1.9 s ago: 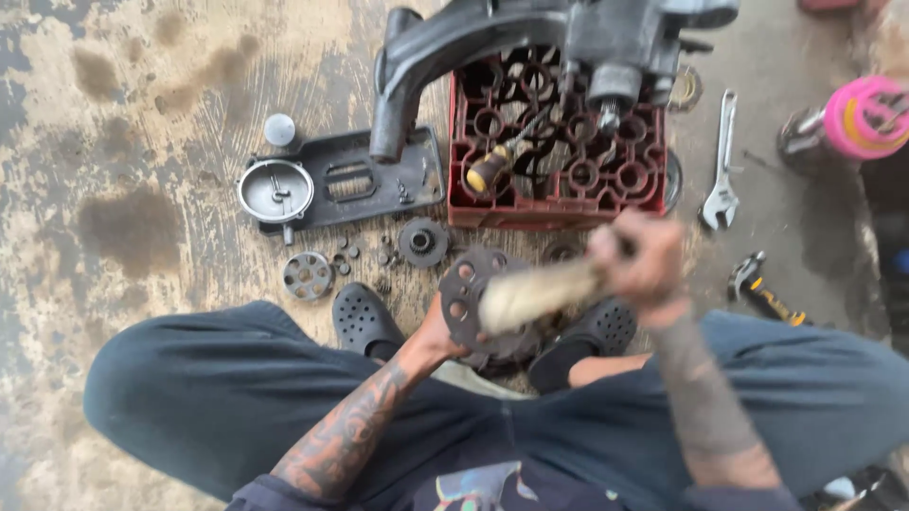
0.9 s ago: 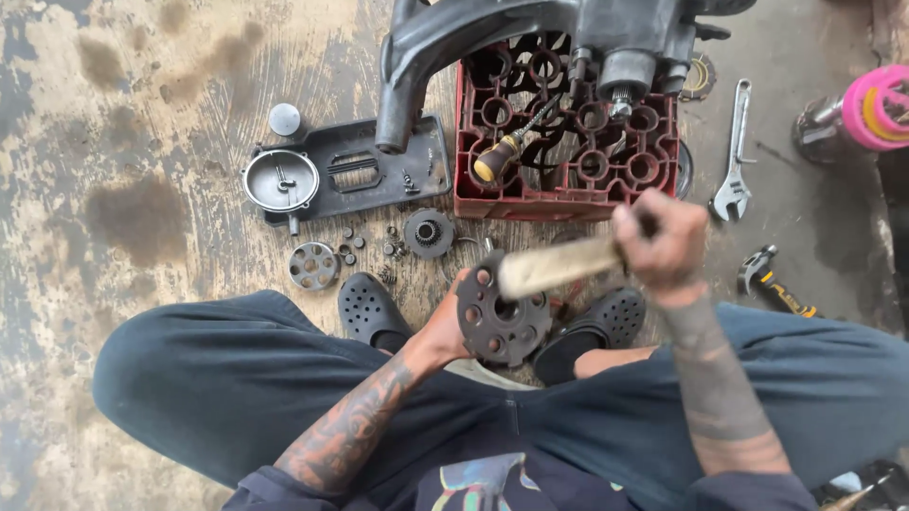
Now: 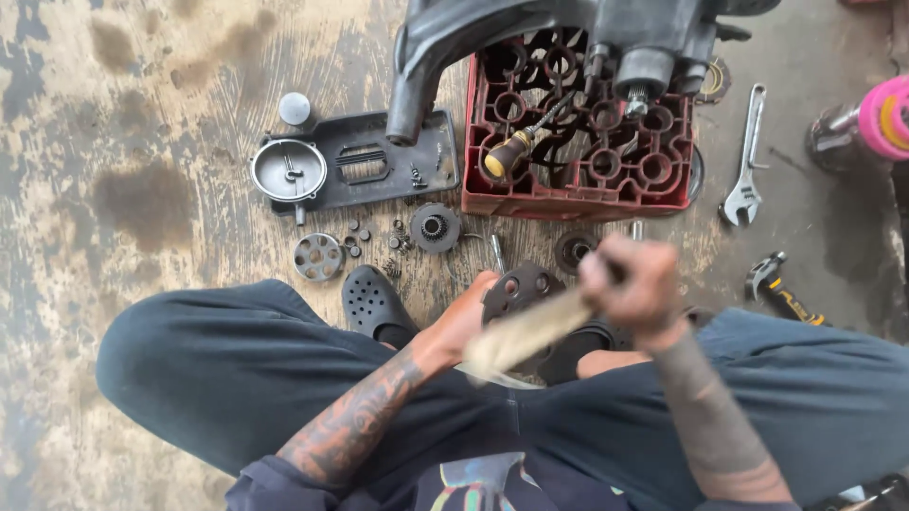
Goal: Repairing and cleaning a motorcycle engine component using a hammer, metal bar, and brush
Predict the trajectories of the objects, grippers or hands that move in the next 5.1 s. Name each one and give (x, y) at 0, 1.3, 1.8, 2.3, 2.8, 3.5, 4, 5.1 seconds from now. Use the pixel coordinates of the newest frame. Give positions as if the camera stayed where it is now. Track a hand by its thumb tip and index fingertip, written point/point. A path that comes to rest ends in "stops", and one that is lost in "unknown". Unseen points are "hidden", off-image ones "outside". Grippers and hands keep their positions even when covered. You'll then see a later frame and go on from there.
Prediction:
wooden-handled wire brush: (540, 326) (582, 260) (598, 254) (588, 261) (595, 245) (580, 287) (603, 264) (549, 343)
dark perforated metal disc with shaft: (524, 307) (526, 319) (509, 313) (510, 310) (511, 301) (507, 311) (511, 325) (516, 325)
left hand: (541, 325)/(533, 320) (546, 330)/(546, 306) (541, 324)/(531, 324) (532, 323)/(520, 318) (545, 314)/(518, 303) (518, 298)/(481, 306) (523, 326)/(493, 316) (529, 354)/(509, 324)
right hand: (591, 253)/(612, 277) (616, 225)/(635, 248) (625, 227)/(640, 249) (615, 232)/(629, 255) (631, 218)/(644, 244) (623, 235)/(639, 262) (634, 229)/(653, 253) (594, 262)/(619, 280)

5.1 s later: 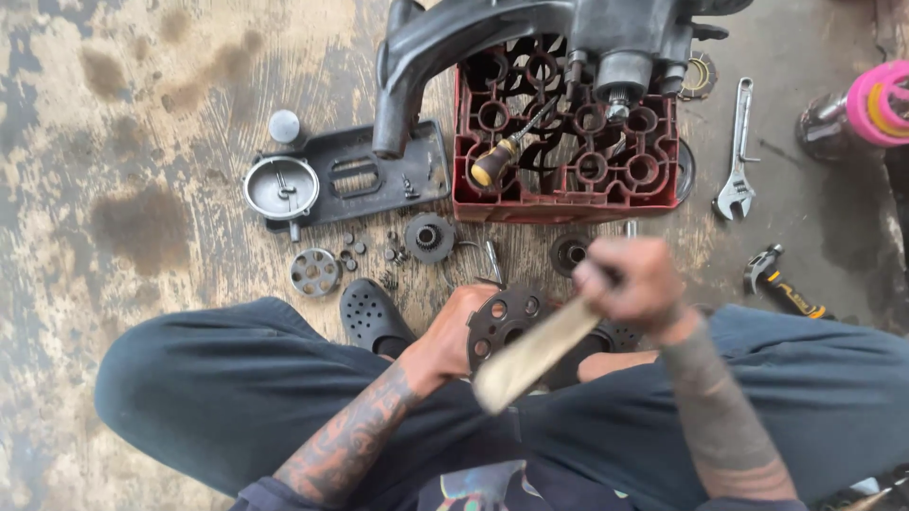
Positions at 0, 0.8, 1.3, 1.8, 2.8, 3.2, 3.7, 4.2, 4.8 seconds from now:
wooden-handled wire brush: (544, 345) (541, 337) (535, 332) (521, 345) (524, 354) (540, 311) (564, 253) (564, 251) (522, 352)
dark perforated metal disc with shaft: (510, 328) (504, 322) (510, 328) (509, 319) (499, 319) (484, 310) (504, 317) (496, 308) (490, 303)
left hand: (523, 357)/(503, 327) (517, 339)/(497, 321) (528, 361)/(513, 329) (529, 340)/(504, 319) (506, 360)/(502, 314) (491, 345)/(496, 306) (512, 346)/(502, 317) (526, 325)/(503, 310) (512, 290)/(503, 293)
right hand: (586, 261)/(611, 278) (574, 258)/(595, 274) (568, 257)/(588, 269) (556, 261)/(581, 273) (558, 268)/(582, 282) (585, 244)/(610, 262) (597, 226)/(617, 245) (585, 234)/(603, 252) (570, 252)/(591, 268)

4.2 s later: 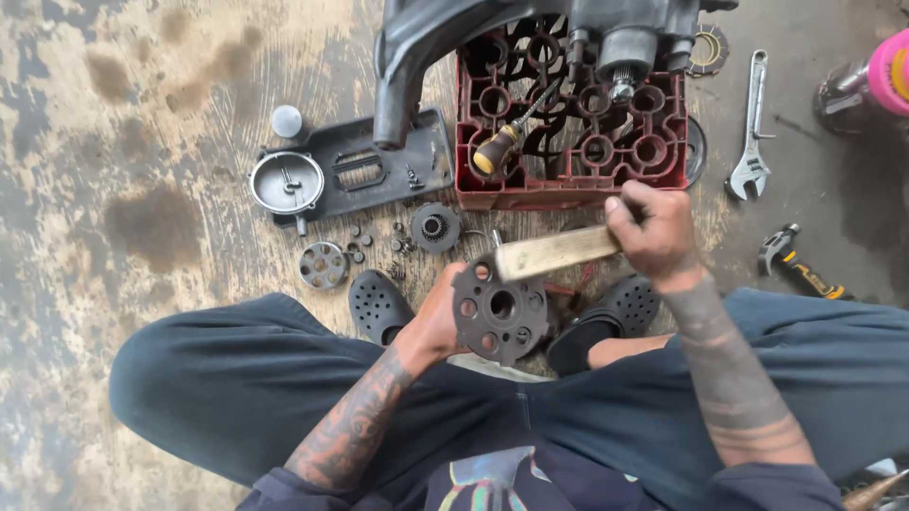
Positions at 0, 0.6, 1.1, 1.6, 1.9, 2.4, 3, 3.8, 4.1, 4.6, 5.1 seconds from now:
wooden-handled wire brush: (568, 248) (528, 351) (633, 207) (627, 180) (567, 233) (598, 231) (605, 296) (604, 243) (562, 293) (561, 303) (540, 231)
dark perforated metal disc with shaft: (500, 308) (494, 303) (483, 311) (477, 310) (495, 299) (509, 296) (559, 287) (490, 273) (503, 288) (517, 309) (450, 248)
left hand: (530, 324)/(507, 310) (516, 290)/(507, 293) (502, 277)/(495, 272) (501, 304)/(497, 283) (514, 311)/(504, 285) (524, 311)/(512, 265) (500, 244)/(536, 255) (449, 229)/(517, 218) (470, 242)/(537, 238) (488, 255)/(543, 259) (391, 227)/(445, 208)
right hand: (588, 231)/(607, 248) (574, 250)/(596, 265) (669, 188)/(676, 210) (613, 234)/(596, 251) (542, 297)/(540, 292) (554, 295)/(556, 289) (578, 307)/(587, 304) (593, 284)/(584, 257) (616, 282)/(578, 267) (575, 234)/(593, 250) (565, 246)/(562, 250)

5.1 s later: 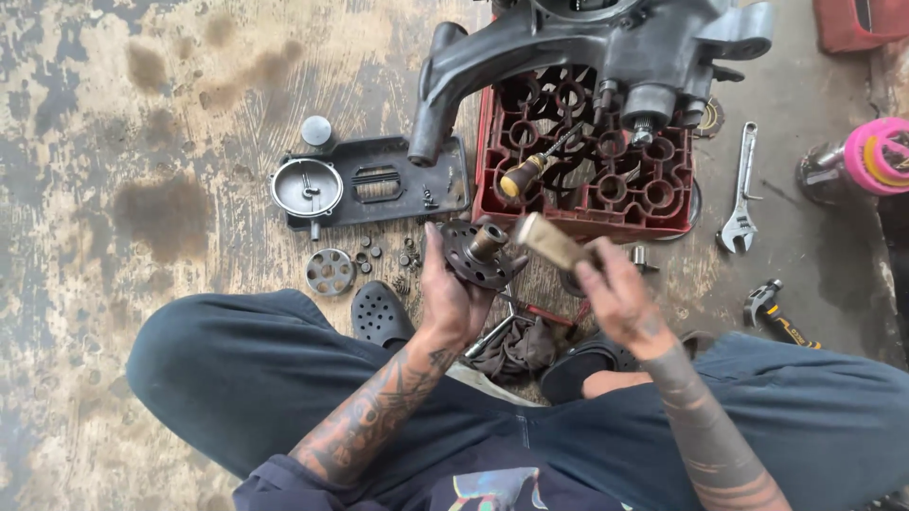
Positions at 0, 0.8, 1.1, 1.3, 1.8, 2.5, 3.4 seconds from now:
wooden-handled wire brush: (560, 248) (539, 279) (575, 253) (532, 302) (569, 296) (577, 297) (678, 231)
dark perforated metal disc with shaft: (477, 254) (492, 286) (477, 259) (504, 262) (509, 269) (504, 274) (524, 254)
left hand: (425, 228)/(475, 216) (445, 248)/(488, 234) (426, 231)/(477, 210) (451, 232)/(518, 213) (478, 231)/(529, 226) (472, 234)/(532, 227) (513, 231)/(522, 226)
right hand: (583, 264)/(578, 269) (554, 282)/(556, 280) (583, 269)/(594, 256) (550, 305)/(563, 274) (583, 304)/(603, 275) (590, 309)/(609, 279) (681, 248)/(679, 242)

